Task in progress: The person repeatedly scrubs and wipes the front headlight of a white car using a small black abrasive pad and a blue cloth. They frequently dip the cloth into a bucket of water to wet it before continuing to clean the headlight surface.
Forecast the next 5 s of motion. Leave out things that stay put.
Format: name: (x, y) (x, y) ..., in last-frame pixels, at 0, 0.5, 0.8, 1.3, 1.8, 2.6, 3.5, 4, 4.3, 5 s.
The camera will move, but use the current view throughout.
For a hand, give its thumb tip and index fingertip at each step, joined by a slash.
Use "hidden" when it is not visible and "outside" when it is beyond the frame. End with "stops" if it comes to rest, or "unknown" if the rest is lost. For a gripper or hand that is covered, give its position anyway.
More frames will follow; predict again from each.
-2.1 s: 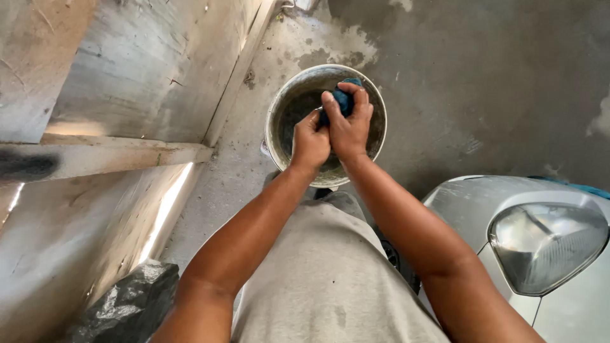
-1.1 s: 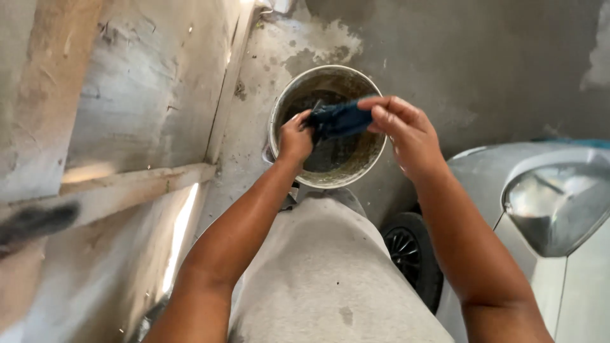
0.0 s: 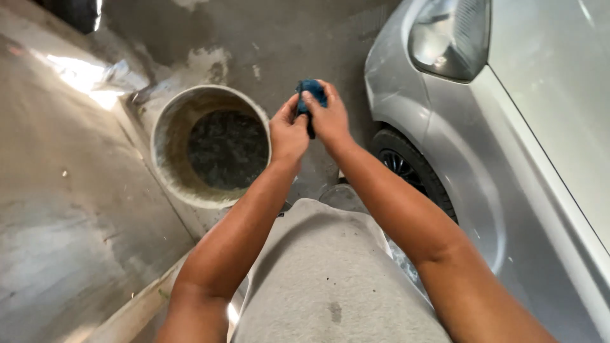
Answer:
blue cloth: (311, 97) (472, 31) (443, 32) (474, 8) outside outside stops
small black abrasive pad: (303, 113) (399, 73) (415, 57) (437, 35) (420, 1) outside outside outside outside outside
left hand: (305, 113)/(303, 94) (396, 79)/(397, 65) (412, 62)/(412, 48) (434, 41)/(436, 27) (416, 4)/outside (431, 1)/outside (468, 21)/outside (468, 14)/outside (475, 19)/outside (456, 15)/(436, 5)
right hand: (308, 94)/(316, 83) (452, 58)/(464, 33) (443, 59)/(437, 46) (460, 33)/(466, 15) (465, 11)/outside outside stops

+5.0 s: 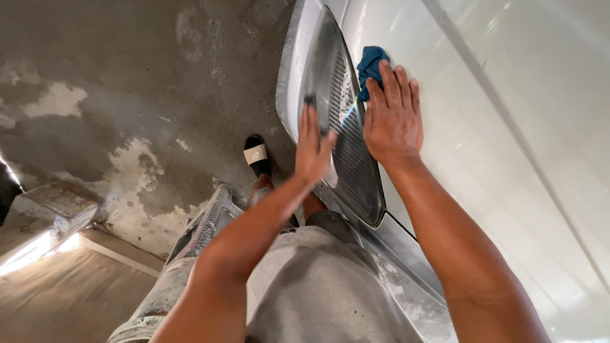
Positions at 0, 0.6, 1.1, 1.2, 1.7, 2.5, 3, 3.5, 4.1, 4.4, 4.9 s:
blue cloth: (371, 69) (371, 69) (371, 69) (370, 66) (369, 68) (363, 85) (347, 180) (330, 110) (268, 133) (290, 138) (334, 98)
small black abrasive pad: (311, 103) (309, 73) (321, 97) (325, 55) (338, 54) (331, 115) (327, 149) (306, 139) (260, 102) (288, 103) (341, 70)
left hand: (334, 132)/(309, 106) (326, 85)/(306, 72) (349, 137)/(320, 102) (350, 99)/(323, 68) (352, 93)/(339, 61) (364, 222)/(362, 188) (327, 179)/(327, 150) (296, 147)/(307, 129) (237, 102)/(264, 88) (269, 87)/(288, 83) (314, 84)/(330, 80)
right hand: (368, 110)/(371, 79) (369, 108)/(371, 80) (368, 105)/(371, 77) (368, 103)/(371, 78) (370, 105)/(370, 82) (374, 109)/(368, 93) (355, 211)/(351, 195) (339, 140)/(333, 120) (283, 122)/(280, 98) (295, 112)/(303, 106) (344, 79)/(348, 81)

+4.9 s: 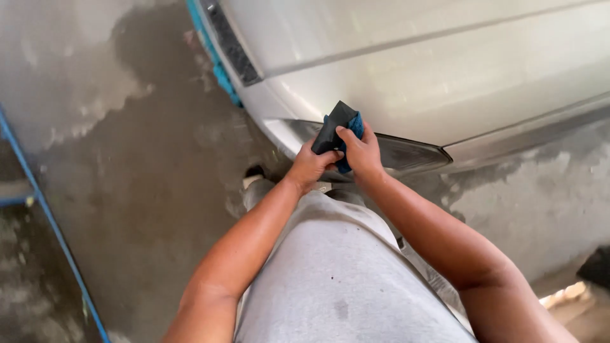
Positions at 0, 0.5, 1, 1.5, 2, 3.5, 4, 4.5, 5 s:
blue cloth: (352, 136) (319, 148) (313, 162) (340, 152) (361, 144) (439, 99) (435, 98) stops
small black abrasive pad: (334, 128) (326, 118) (334, 165) (382, 202) (379, 224) (391, 150) (415, 146) (424, 139) hidden
left hand: (338, 150)/(338, 136) (310, 143)/(317, 128) (305, 151)/(313, 148) (360, 157)/(386, 144) (367, 173)/(387, 166) (419, 101)/(451, 91) (418, 99)/(448, 89) stops
right hand: (341, 127)/(342, 123) (330, 121)/(333, 120) (341, 172)/(341, 172) (387, 208)/(388, 207) (382, 228)/(383, 228) (382, 150)/(394, 155) (404, 146)/(417, 146) (415, 140)/(429, 139) (411, 139)/(430, 129)

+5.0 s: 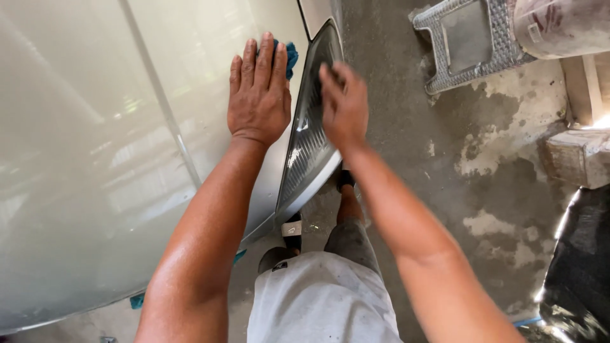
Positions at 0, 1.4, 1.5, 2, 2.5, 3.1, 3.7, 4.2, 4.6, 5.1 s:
small black abrasive pad: hidden (347, 75) (340, 47) (344, 64) (339, 52) (329, 93) (309, 148) (324, 143) (336, 132) (340, 141)
right hand: (327, 91)/(321, 68) (349, 83)/(350, 69) (345, 64)/(348, 46) (346, 74)/(350, 56) (340, 64)/(345, 45) (322, 109)/(316, 88) (319, 158)/(305, 145) (320, 158)/(319, 142) (337, 133)/(344, 119) (342, 138)/(349, 127)

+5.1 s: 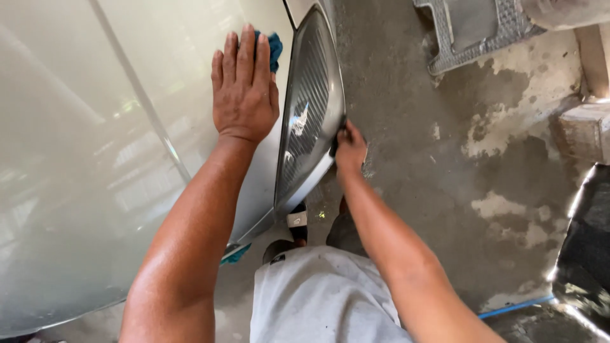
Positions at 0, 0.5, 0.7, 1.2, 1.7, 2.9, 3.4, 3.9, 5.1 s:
small black abrasive pad: (338, 136) (336, 145) (344, 102) (343, 113) (337, 134) (346, 105) (339, 102) (334, 84) (334, 137)
left hand: (269, 80)/(262, 41) (268, 87)/(261, 49) (269, 83)/(263, 45) (269, 80)/(262, 41) (267, 76)/(260, 38) (268, 76)/(260, 37) (270, 79)/(264, 41) (269, 79)/(263, 41) (288, 77)/(270, 33)
right hand: (340, 133)/(346, 121) (338, 145)/(343, 135) (346, 109)/(346, 98) (342, 122)/(345, 109) (334, 139)/(339, 129) (344, 112)/(343, 102) (336, 113)/(340, 99) (329, 90)/(330, 72) (334, 143)/(341, 127)

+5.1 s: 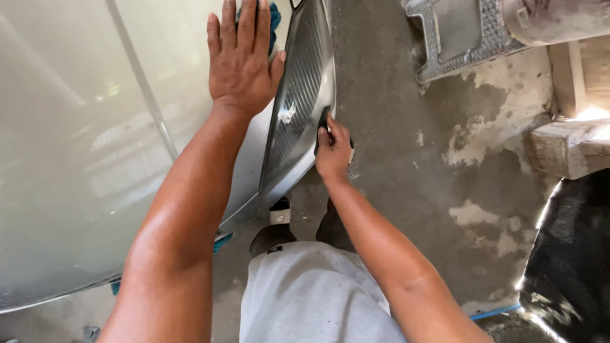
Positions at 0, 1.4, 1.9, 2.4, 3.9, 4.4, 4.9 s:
blue cloth: (272, 21) (297, 143) (311, 90) (283, 146) (233, 62) stops
small black abrasive pad: (323, 124) (377, 163) (361, 188) (351, 176) (334, 94) (334, 79) (308, 59)
left hand: (281, 54)/(266, 6) (315, 155)/(324, 133) (311, 122)/(312, 80) (280, 180)/(287, 145) (248, 91)/(222, 42) stops
right hand: (323, 130)/(330, 114) (378, 160)/(377, 146) (362, 185)/(360, 171) (354, 172)/(356, 159) (334, 102)/(339, 89) (332, 91)/(337, 72) (310, 81)/(306, 56)

